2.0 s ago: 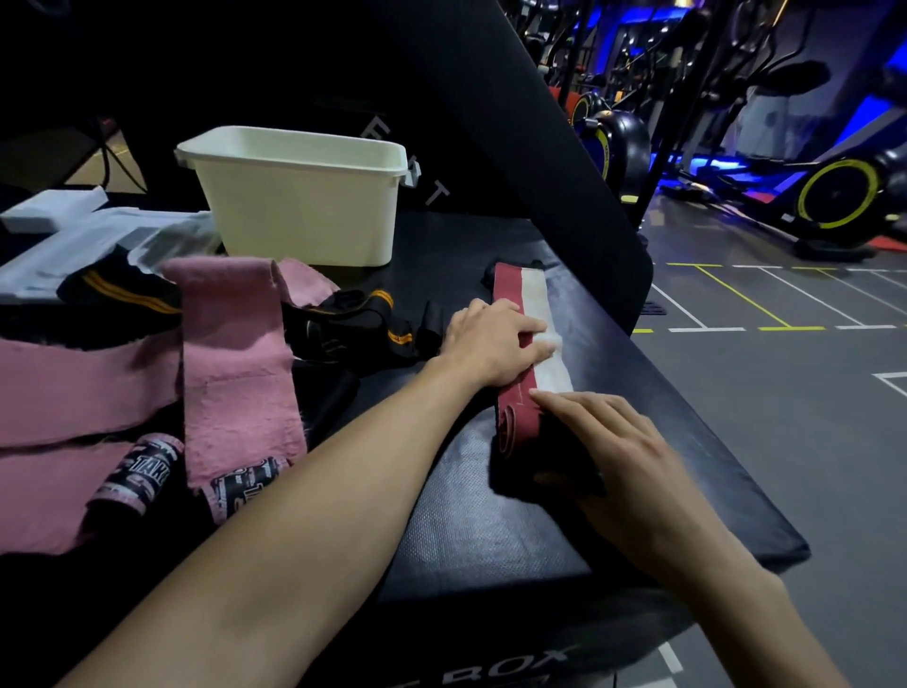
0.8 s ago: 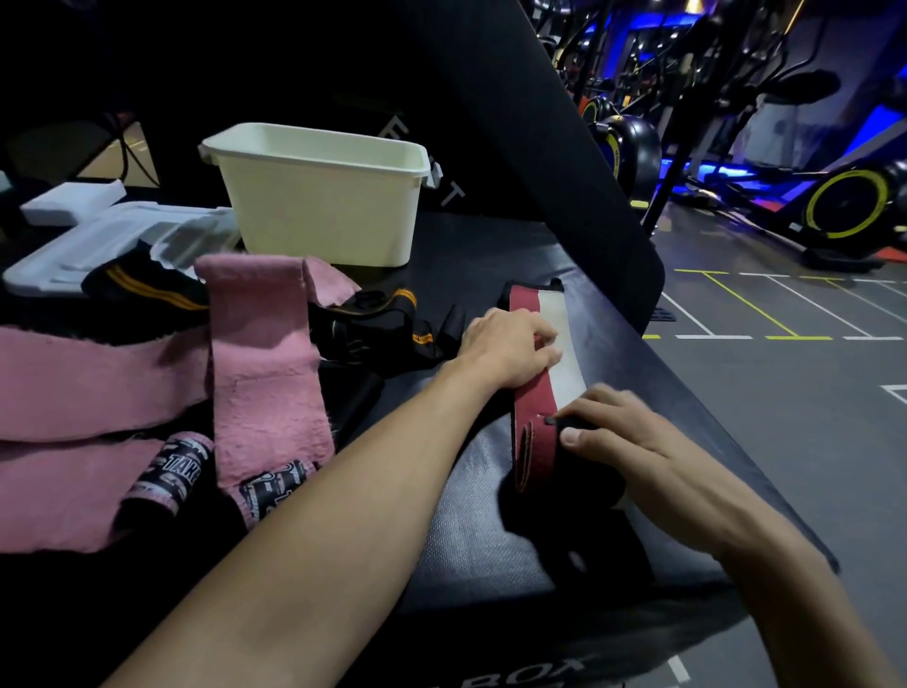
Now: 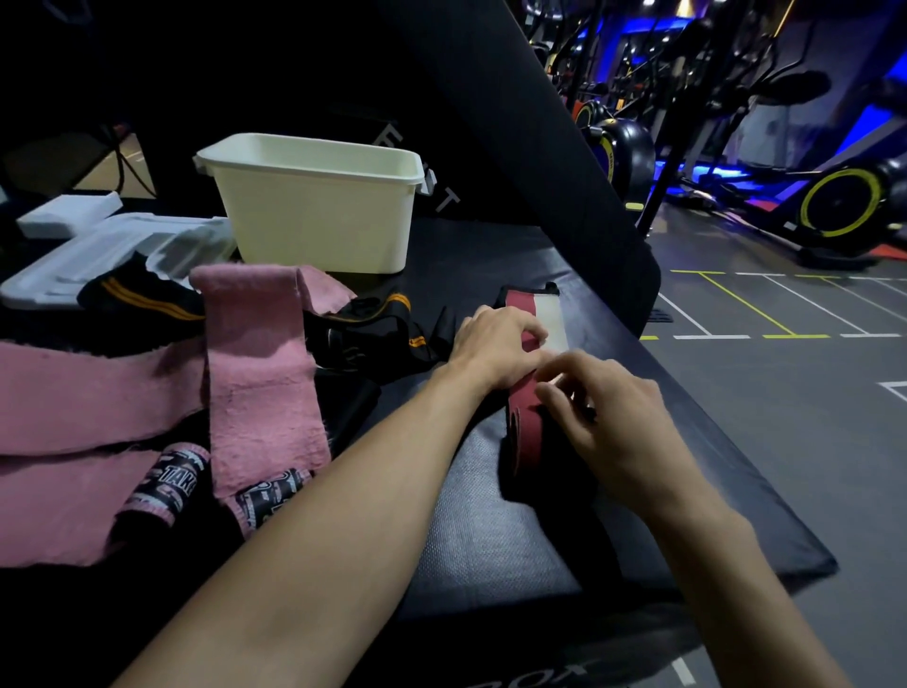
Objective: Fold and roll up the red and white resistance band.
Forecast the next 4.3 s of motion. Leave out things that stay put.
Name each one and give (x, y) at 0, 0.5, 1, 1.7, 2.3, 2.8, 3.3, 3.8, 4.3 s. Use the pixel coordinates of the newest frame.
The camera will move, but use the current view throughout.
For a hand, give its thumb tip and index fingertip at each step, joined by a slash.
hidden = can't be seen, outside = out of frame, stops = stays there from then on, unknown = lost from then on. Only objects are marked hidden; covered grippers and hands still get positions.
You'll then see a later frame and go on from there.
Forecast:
red and white resistance band: (533, 397) (537, 388) (538, 397) (539, 417) (551, 424) (554, 430) (555, 427) (547, 420) (555, 410)
left hand: (555, 349)/(547, 332) (560, 348)/(546, 331) (560, 352)/(544, 330) (570, 371)/(548, 351) (575, 385)/(548, 358) (569, 371)/(559, 348) (572, 365)/(547, 338) (560, 360)/(539, 328) (564, 360)/(534, 327)
right hand: (537, 385)/(537, 386) (502, 443)/(534, 413) (516, 445)/(536, 407) (518, 502)/(529, 399) (537, 416)/(540, 426) (552, 379)/(537, 395) (535, 375)/(536, 427) (536, 375)/(560, 392) (549, 480)/(544, 391)

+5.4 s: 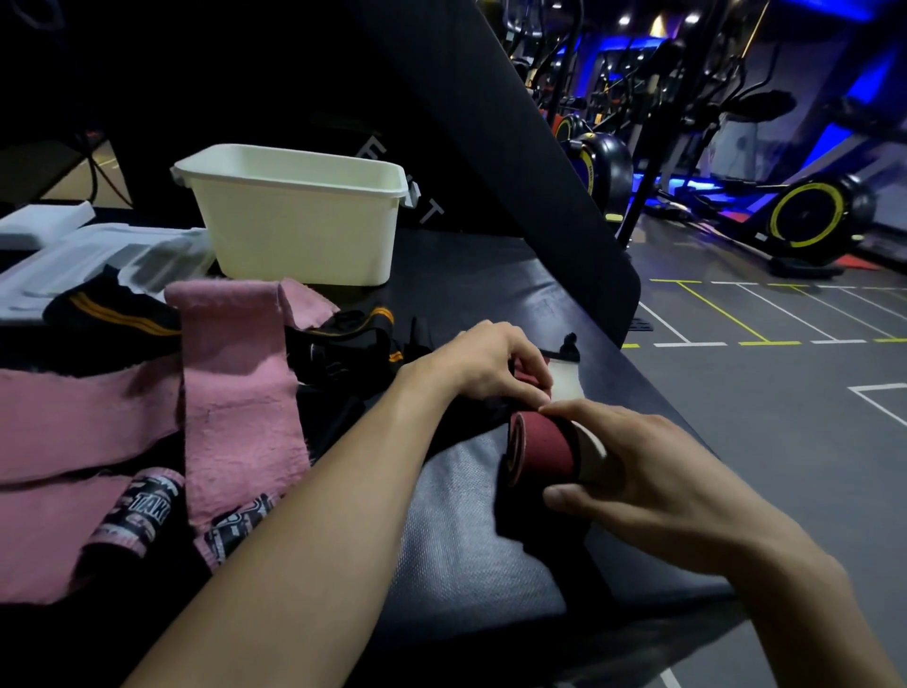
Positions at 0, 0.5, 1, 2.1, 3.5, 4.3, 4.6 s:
red and white resistance band: (553, 443) (554, 449) (555, 436) (564, 400) (636, 476) (558, 446) (536, 458)
left hand: (555, 405)/(556, 385) (556, 411)/(561, 391) (551, 401)/(565, 390) (504, 396)/(555, 368) (604, 438)/(578, 384) (474, 380)/(504, 383) (470, 397)/(481, 395)
right hand: (548, 500)/(532, 412) (554, 435)/(546, 424) (566, 389)/(556, 400) (540, 435)/(574, 355) (702, 476)/(571, 424) (542, 497)/(560, 390) (533, 515)/(542, 402)

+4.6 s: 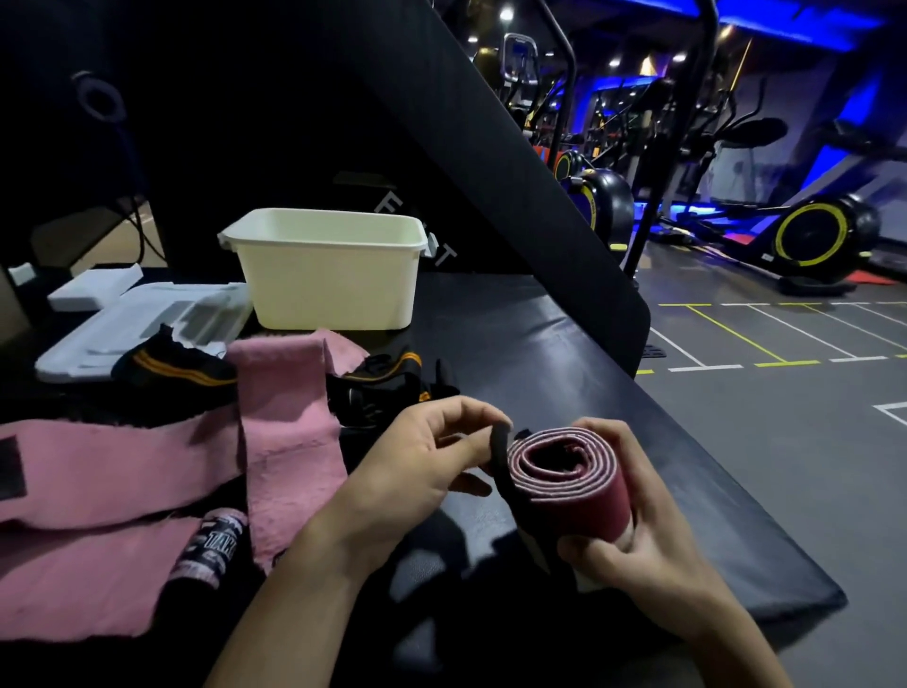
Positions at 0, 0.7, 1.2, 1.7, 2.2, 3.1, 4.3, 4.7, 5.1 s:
red and white resistance band: (565, 489) (543, 489) (522, 478) (546, 474) (551, 478) (548, 476) (536, 467) (552, 476) (544, 475)
left hand: (501, 434)/(511, 432) (470, 437)/(496, 439) (474, 432)/(480, 442) (501, 458)/(505, 465) (487, 468)/(498, 471) (498, 471)/(505, 468) (492, 474)/(498, 461) (507, 485)/(510, 475) (482, 462)/(508, 439)
right hand: (567, 542)/(568, 437) (542, 540)/(534, 425) (551, 498)/(548, 426) (493, 537)/(538, 434) (510, 538)/(533, 445) (506, 542)/(542, 441) (532, 514)/(542, 432) (519, 529)/(545, 441) (510, 529)/(541, 438)

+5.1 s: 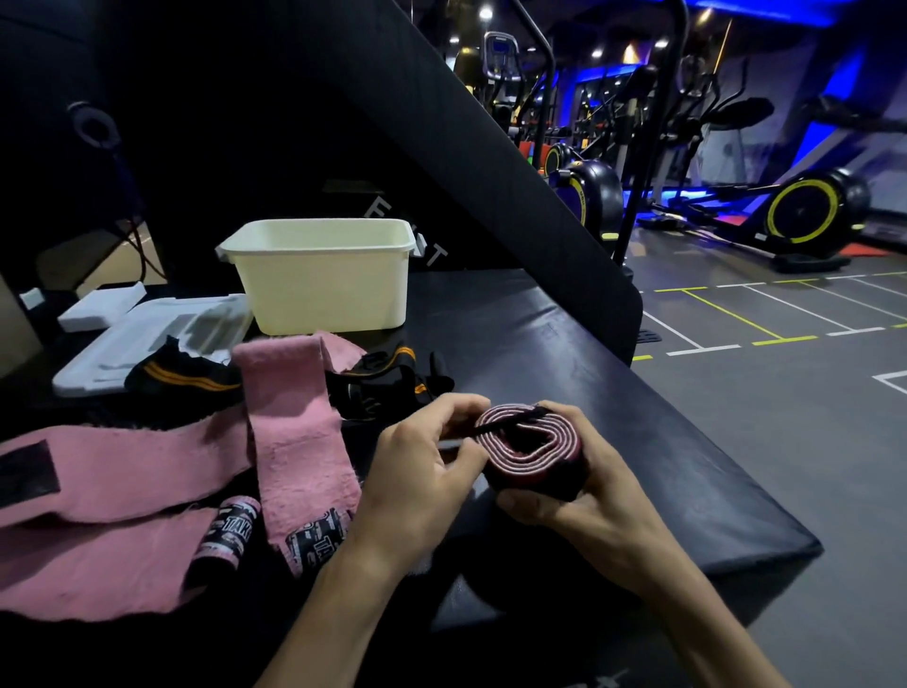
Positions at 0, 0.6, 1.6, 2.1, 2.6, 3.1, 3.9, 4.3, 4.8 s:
red and white resistance band: (529, 448) (516, 472) (506, 447) (505, 459) (519, 456) (511, 447) (486, 443) (475, 426) (468, 416)
left hand: (471, 440)/(494, 417) (455, 438)/(475, 421) (456, 428)/(466, 440) (473, 416)/(448, 463) (479, 449)/(465, 468) (471, 448)/(472, 461) (505, 480)/(477, 394) (478, 476)/(463, 382) (486, 462)/(453, 369)
right hand: (500, 499)/(524, 414) (500, 527)/(502, 439) (475, 501)/(512, 424) (483, 517)/(513, 425) (489, 509)/(510, 428) (481, 503)/(510, 428) (489, 494)/(517, 400) (574, 422)/(550, 406) (574, 424)/(581, 420)

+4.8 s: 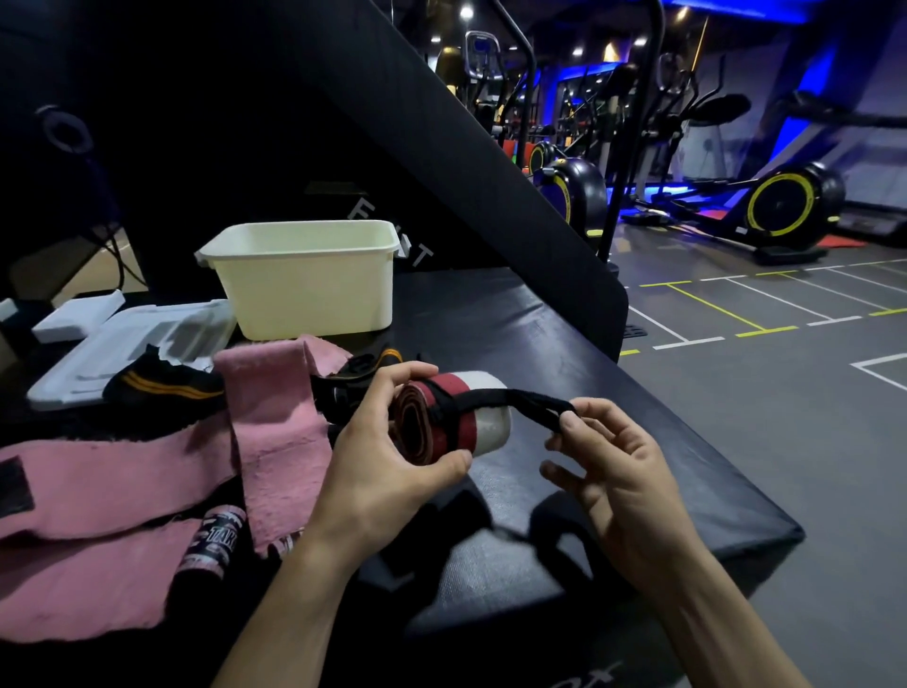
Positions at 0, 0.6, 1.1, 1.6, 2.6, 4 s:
red and white resistance band: (453, 417) (463, 420) (470, 416) (480, 402) (501, 423) (515, 475)
left hand: (473, 462)/(438, 370) (481, 463)/(449, 380) (499, 443)/(446, 383) (465, 385)/(474, 394) (477, 402)/(524, 403) (481, 438)/(491, 435)
right hand: (559, 421)/(566, 417) (533, 456)/(550, 441) (609, 413)/(618, 404) (539, 401)/(544, 423) (534, 428)/(505, 426) (540, 441)/(546, 458)

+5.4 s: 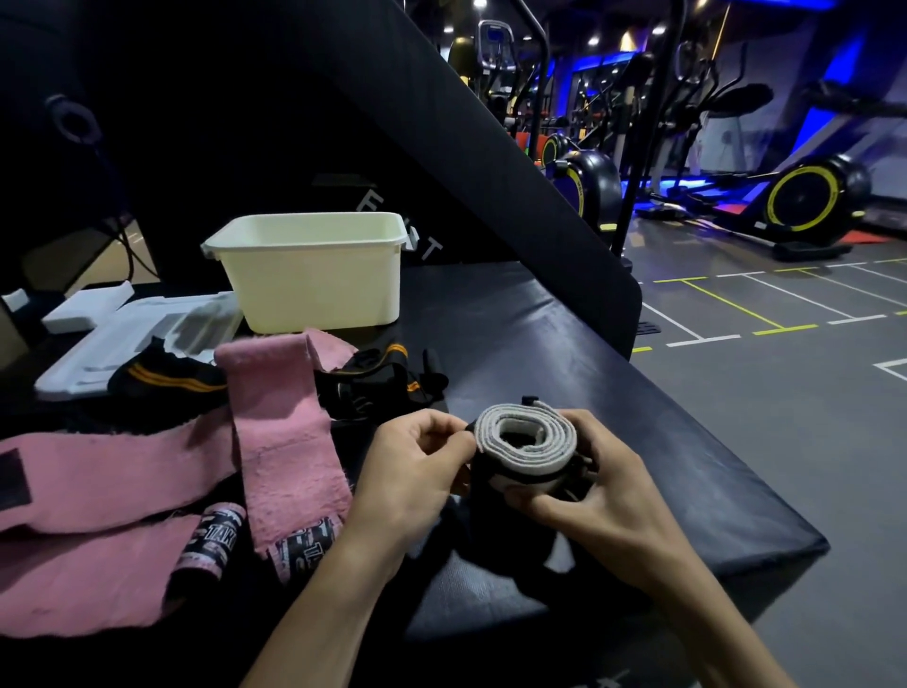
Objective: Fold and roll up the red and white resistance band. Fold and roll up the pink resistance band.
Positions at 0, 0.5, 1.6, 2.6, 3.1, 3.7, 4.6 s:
red and white resistance band: (524, 454) (523, 449) (510, 438) (430, 409) (383, 301) (337, 312) (350, 325)
pink resistance band: (283, 431) (283, 431) (283, 431) (283, 431) (292, 427) (299, 429) (322, 442)
left hand: (471, 436)/(475, 438) (470, 435)/(497, 420) (499, 474)/(480, 439) (378, 434)/(378, 386) (233, 379)/(231, 341) (266, 393)/(271, 359) (271, 430)/(239, 379)
right hand: (512, 496)/(529, 427) (502, 499)/(523, 412) (535, 418)/(512, 432) (401, 418)/(455, 378) (369, 308)/(393, 271) (329, 284)/(349, 322) (321, 421)/(338, 401)

